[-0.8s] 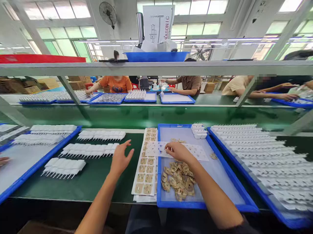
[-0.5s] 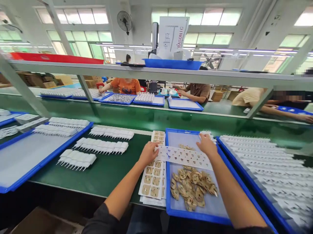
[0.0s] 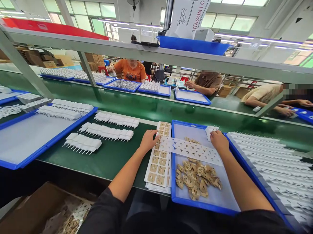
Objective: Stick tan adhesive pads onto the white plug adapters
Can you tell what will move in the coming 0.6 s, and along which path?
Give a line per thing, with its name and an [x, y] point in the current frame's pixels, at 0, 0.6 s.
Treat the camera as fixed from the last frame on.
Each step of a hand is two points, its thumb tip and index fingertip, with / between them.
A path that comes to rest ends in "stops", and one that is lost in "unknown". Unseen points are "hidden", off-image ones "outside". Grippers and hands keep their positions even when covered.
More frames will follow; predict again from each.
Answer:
left hand: [158, 136]/[158, 132] [169, 151]/[169, 137]
right hand: [211, 135]/[210, 134] [182, 142]/[182, 142]

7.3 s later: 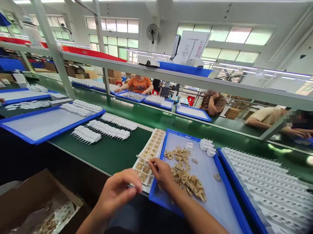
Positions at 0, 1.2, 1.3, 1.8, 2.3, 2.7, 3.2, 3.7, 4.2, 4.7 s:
sheet of tan adhesive pads: [149, 156] [159, 153] [156, 149] [150, 151] [148, 152] [145, 154] stops
white plug adapter: [189, 146] [189, 146] [189, 146] [189, 146] [189, 146] [189, 146] [189, 145] [167, 148] [165, 152] [166, 151]
tan adhesive pad: hidden hidden hidden hidden hidden [197, 143] [197, 143] [168, 153] stops
left hand: [129, 195]/[136, 194] [144, 163]/[149, 158] [153, 157]/[157, 151] [169, 150]/[168, 151] [169, 150]/[167, 155] [170, 155]/[171, 152] [191, 149]/[190, 144] [166, 150]/[167, 145] [167, 156]/[164, 148] [165, 157]/[168, 145]
right hand: [150, 163]/[149, 165] [172, 161]/[172, 154] [172, 155]/[171, 149] [173, 154]/[171, 148] [172, 154]/[169, 152] [202, 142]/[201, 143] [203, 142]/[201, 144] [169, 154]/[167, 156] [168, 156]/[167, 159] [170, 153]/[169, 156]

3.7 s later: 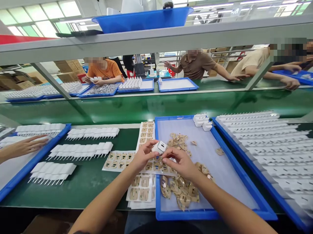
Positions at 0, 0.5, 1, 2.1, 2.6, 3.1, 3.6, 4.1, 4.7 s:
white plug adapter: [159, 148] [159, 153] stops
left hand: [159, 153]/[159, 143] [162, 160]/[156, 149] [161, 161]/[160, 145] [163, 162]/[161, 150] [163, 162]/[162, 151] [163, 162]/[162, 151] [162, 162]/[160, 151] [162, 160]/[158, 152] [162, 163]/[161, 156]
right hand: [164, 160]/[163, 160] [164, 162]/[164, 163] [164, 158]/[165, 158] [167, 151]/[168, 151] [166, 151]/[168, 152] [166, 152]/[167, 152] [167, 150]/[169, 144] [163, 154]/[161, 150] [163, 155]/[164, 154]

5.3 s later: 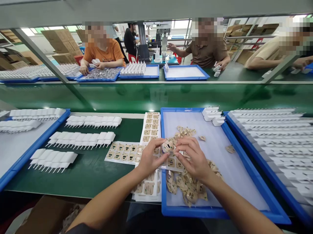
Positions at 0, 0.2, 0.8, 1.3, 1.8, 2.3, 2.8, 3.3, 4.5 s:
sheet of tan adhesive pads: [140, 155] [140, 155] [140, 155] [140, 155] [140, 155] [140, 155] [147, 157] [150, 158] [140, 153]
white plug adapter: [167, 147] [169, 148] [171, 151] [171, 149] [153, 133] [77, 154] [79, 157] stops
tan adhesive pad: [168, 146] [170, 150] [172, 154] [172, 153] hidden hidden hidden hidden hidden
left hand: [167, 153]/[166, 142] [168, 155]/[167, 145] [172, 160]/[172, 150] [173, 161]/[172, 149] [155, 138]/[153, 127] [81, 154]/[77, 148] [140, 148]/[140, 142] [173, 149]/[172, 141] [213, 119]/[211, 112]
right hand: [178, 153]/[176, 151] [177, 148]/[175, 142] [175, 149]/[173, 147] [177, 150]/[175, 145] [186, 142]/[187, 137] [177, 146]/[176, 141] [173, 148]/[174, 148] [176, 150]/[171, 147] [198, 142]/[198, 139]

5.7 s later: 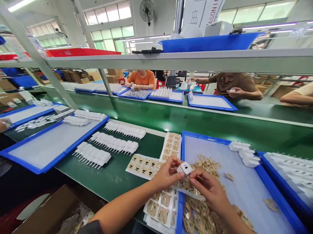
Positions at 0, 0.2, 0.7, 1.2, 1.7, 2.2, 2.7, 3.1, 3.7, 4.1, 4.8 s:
white plug adapter: [184, 170] [187, 172] [186, 177] [186, 178] [187, 178] [186, 179] [185, 175] [185, 178] [185, 178] [184, 172] [112, 160]
tan adhesive pad: [190, 177] [191, 181] [191, 179] [189, 179] [188, 178] [187, 179] [186, 175] [187, 184] [187, 182] hidden hidden
left hand: [186, 177]/[181, 167] [188, 181]/[185, 163] [187, 185]/[188, 170] [186, 185]/[187, 171] [187, 184]/[188, 171] [186, 183]/[189, 171] [184, 180]/[184, 170] [184, 183]/[187, 178] [183, 182]/[186, 178] [184, 178]/[182, 167] [117, 159]/[115, 149]
right hand: [191, 180]/[190, 180] [193, 182]/[193, 181] [197, 177]/[195, 176] [195, 177]/[194, 176] [194, 176]/[193, 176] [192, 176]/[191, 176] [189, 180]/[186, 170] [190, 179]/[188, 177] [191, 178]/[188, 176] [194, 189]/[191, 186] [196, 174]/[194, 170]

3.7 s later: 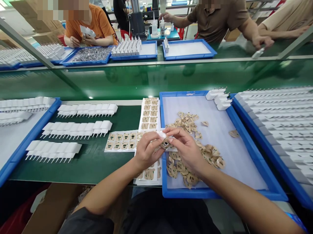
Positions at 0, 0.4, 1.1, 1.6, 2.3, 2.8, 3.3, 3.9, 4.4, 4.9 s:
sheet of tan adhesive pads: [137, 141] [137, 141] [137, 141] [144, 143] [148, 145] [141, 142] stops
white plug adapter: [164, 140] [162, 134] [82, 147] stops
white plug adapter: hidden hidden hidden hidden hidden hidden [214, 95] [169, 127] [165, 133] [167, 137]
tan adhesive pad: hidden hidden hidden hidden hidden [182, 131] [188, 137] [172, 144] [169, 141] [169, 137]
left hand: [162, 144]/[163, 141] [163, 140]/[159, 131] [88, 144]/[79, 135] [116, 138]/[113, 130] [167, 139]/[167, 129] [183, 116]/[183, 109] [216, 99]/[214, 93] [172, 138]/[168, 123] [164, 140]/[166, 126] [169, 145]/[167, 132]
right hand: [169, 139]/[167, 137] [171, 149]/[169, 146] [175, 132]/[174, 127] [171, 133]/[166, 130] [171, 139]/[166, 136] [188, 134]/[185, 130] [191, 143]/[195, 140] [179, 143]/[175, 140] [173, 137]/[173, 136] [174, 134]/[175, 133]

